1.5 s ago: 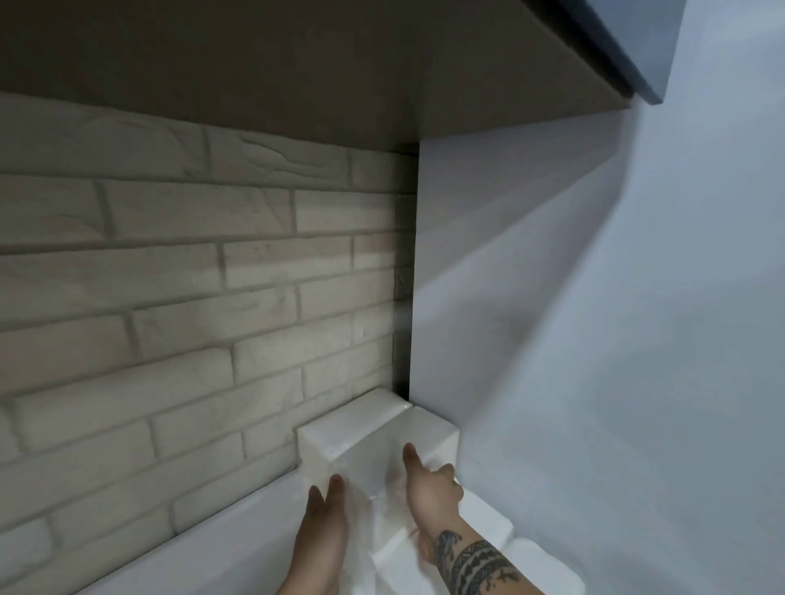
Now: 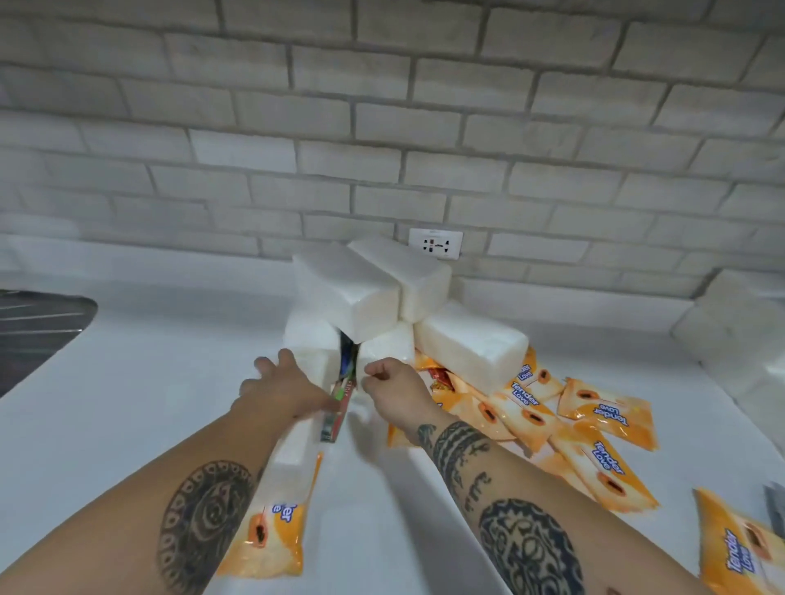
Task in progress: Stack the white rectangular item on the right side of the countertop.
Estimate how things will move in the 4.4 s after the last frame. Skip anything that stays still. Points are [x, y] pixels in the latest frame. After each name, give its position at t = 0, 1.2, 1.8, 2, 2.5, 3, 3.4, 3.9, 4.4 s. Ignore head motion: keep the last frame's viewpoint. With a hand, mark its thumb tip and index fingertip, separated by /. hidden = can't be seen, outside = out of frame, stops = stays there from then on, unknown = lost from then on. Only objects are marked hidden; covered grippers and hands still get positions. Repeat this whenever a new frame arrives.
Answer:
white wrapped tissue pack: [294, 436] [623, 386] outside outside outside outside outside outside outside
left hand: [345, 404]/[281, 363] [676, 373]/[629, 341] outside [769, 280]/outside outside outside outside outside outside
right hand: [366, 377]/[366, 370] [721, 351]/[689, 347] outside outside outside outside outside outside outside

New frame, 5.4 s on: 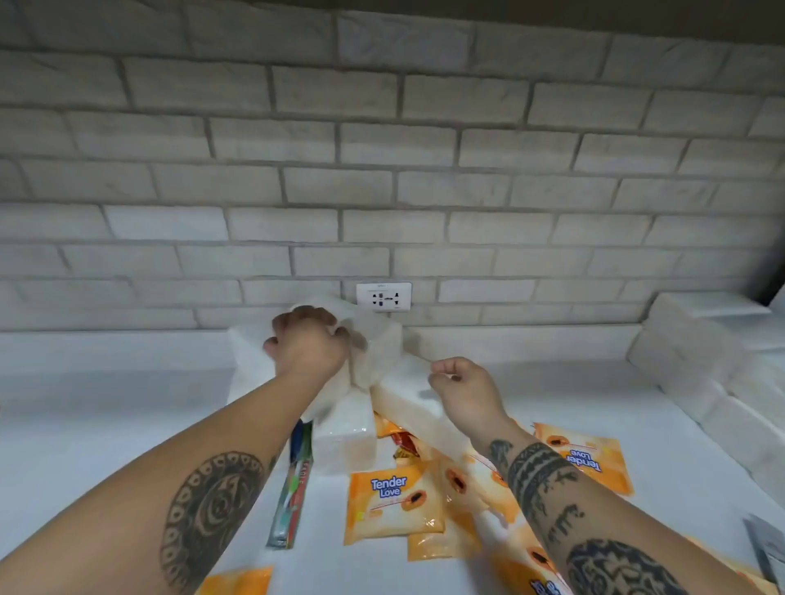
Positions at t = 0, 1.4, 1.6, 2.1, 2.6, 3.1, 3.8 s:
white wrapped tissue pack: [294, 362] [448, 313] [493, 341] [723, 399] outside outside outside
left hand: [339, 327]/[333, 321] [432, 302]/[420, 292] [498, 320]/[490, 325] [696, 363]/[702, 375] outside outside outside
right hand: [435, 373]/[433, 368] [458, 309]/[474, 289] [503, 339]/[513, 317] [722, 397]/[777, 373] outside outside outside

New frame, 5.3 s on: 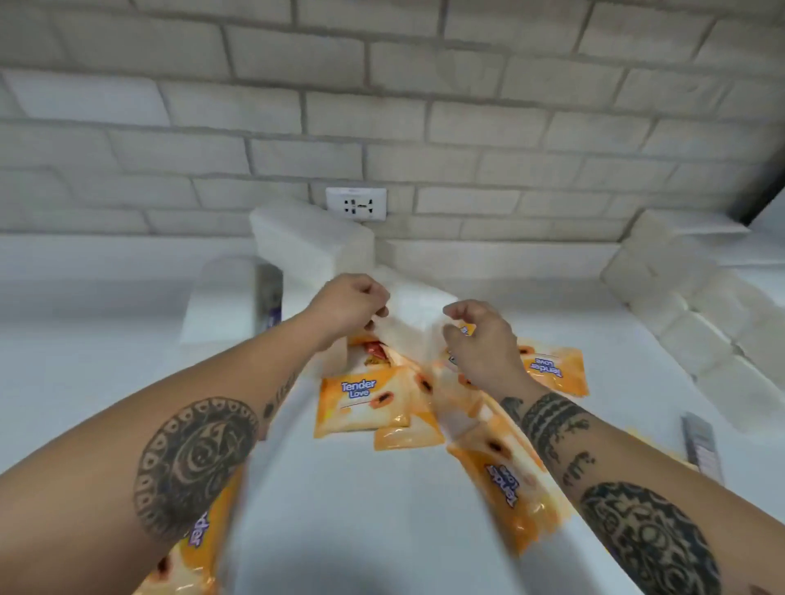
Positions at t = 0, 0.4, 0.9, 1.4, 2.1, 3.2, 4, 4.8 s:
white wrapped tissue pack: [221, 301] [221, 301] [219, 306] [246, 147] [570, 238] [727, 209] [701, 200] [699, 199]
left hand: [384, 293]/[387, 305] [201, 327]/[199, 323] [256, 332]/[200, 310] [237, 195]/[206, 173] [564, 265]/[555, 224] [744, 200]/[712, 202] [708, 174]/[669, 198] [705, 171]/[678, 197]
right hand: [446, 328]/[441, 313] [284, 352]/[292, 323] [305, 334]/[299, 308] [330, 206]/[336, 205] [621, 192]/[664, 228] outside/[765, 200] outside/[728, 211] [760, 168]/[726, 211]

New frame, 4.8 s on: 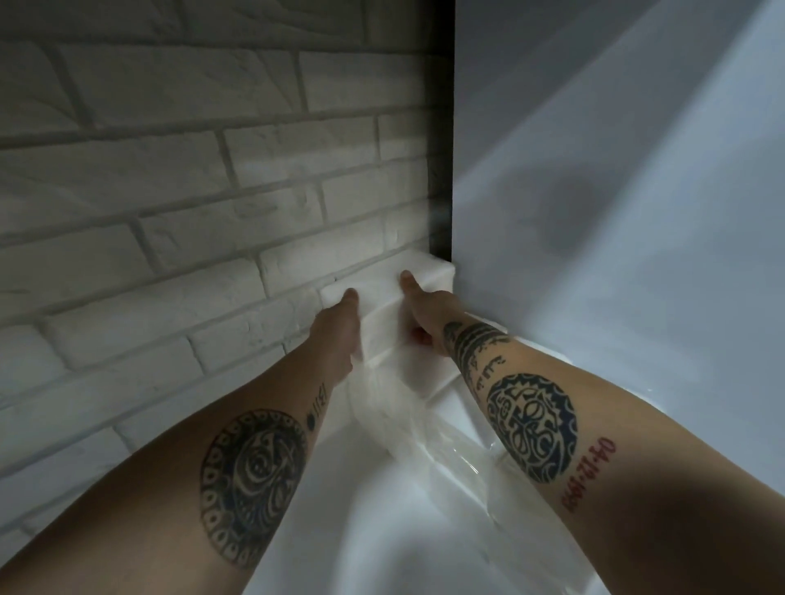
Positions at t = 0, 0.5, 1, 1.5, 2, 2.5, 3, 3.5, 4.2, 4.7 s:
white wrapped tissue pack: outside outside outside outside outside outside outside outside [447, 386] [486, 315]
left hand: [352, 287]/[355, 315] [342, 285]/[350, 318] [185, 368]/[191, 384] outside outside outside unknown
right hand: [402, 263]/[410, 310] [421, 266]/[420, 293] [269, 350]/[288, 336] outside outside unknown

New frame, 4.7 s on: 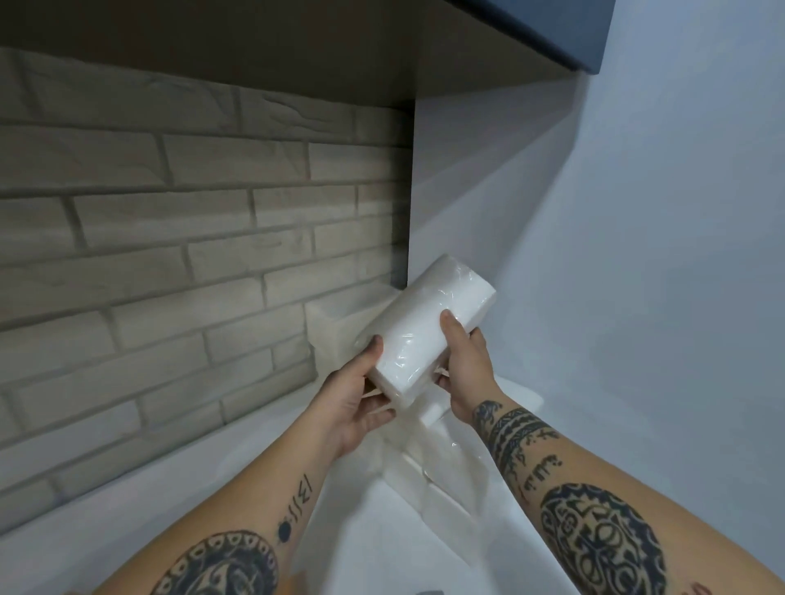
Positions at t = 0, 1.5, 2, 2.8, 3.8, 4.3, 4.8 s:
white wrapped tissue pack: [427, 329] [397, 332] stops
left hand: [386, 341]/[392, 361] [356, 316]/[357, 349] [262, 371]/[269, 382] outside outside outside outside
right hand: [443, 314]/[444, 321] [411, 303]/[407, 336] [316, 349]/[320, 354] outside outside outside outside/[309, 547]

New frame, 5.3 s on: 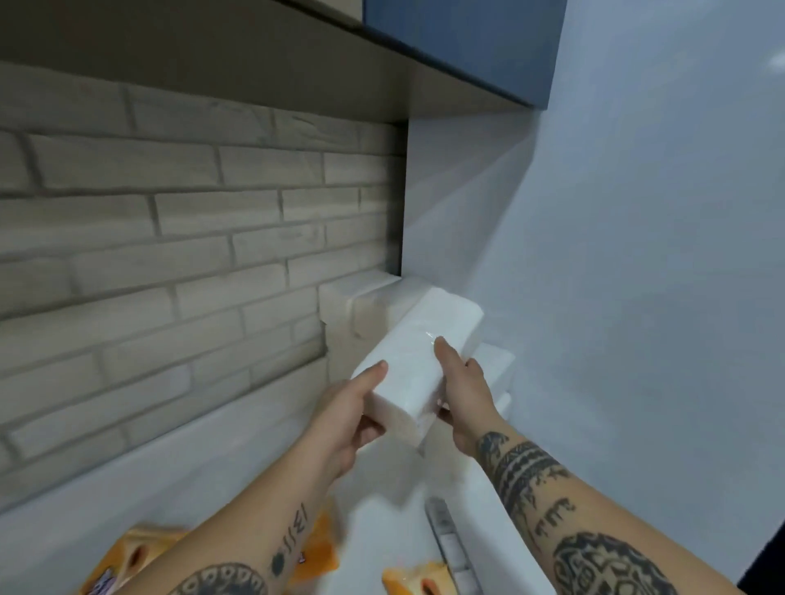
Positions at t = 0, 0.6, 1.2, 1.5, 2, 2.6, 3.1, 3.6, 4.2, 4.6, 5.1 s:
white wrapped tissue pack: [417, 362] [437, 332] [430, 321] stops
white wrapped tissue pack: hidden hidden hidden hidden hidden outside hidden hidden [455, 478] [517, 330] [499, 315]
left hand: [390, 369]/[390, 382] [416, 310]/[405, 333] [410, 314]/[396, 334] [407, 314]/[397, 330] [330, 374]/[335, 375] outside outside [248, 520]/[259, 454] [443, 450]/[428, 428] [467, 359]/[455, 380] [447, 337]/[448, 367]
right hand: [437, 341]/[443, 357] [454, 306]/[447, 338] [427, 311]/[463, 310] [430, 306]/[465, 308] [372, 360]/[362, 356] outside outside/[77, 588] [293, 504]/[317, 471] [473, 409]/[478, 398] [503, 335]/[507, 355] [492, 320]/[490, 356]

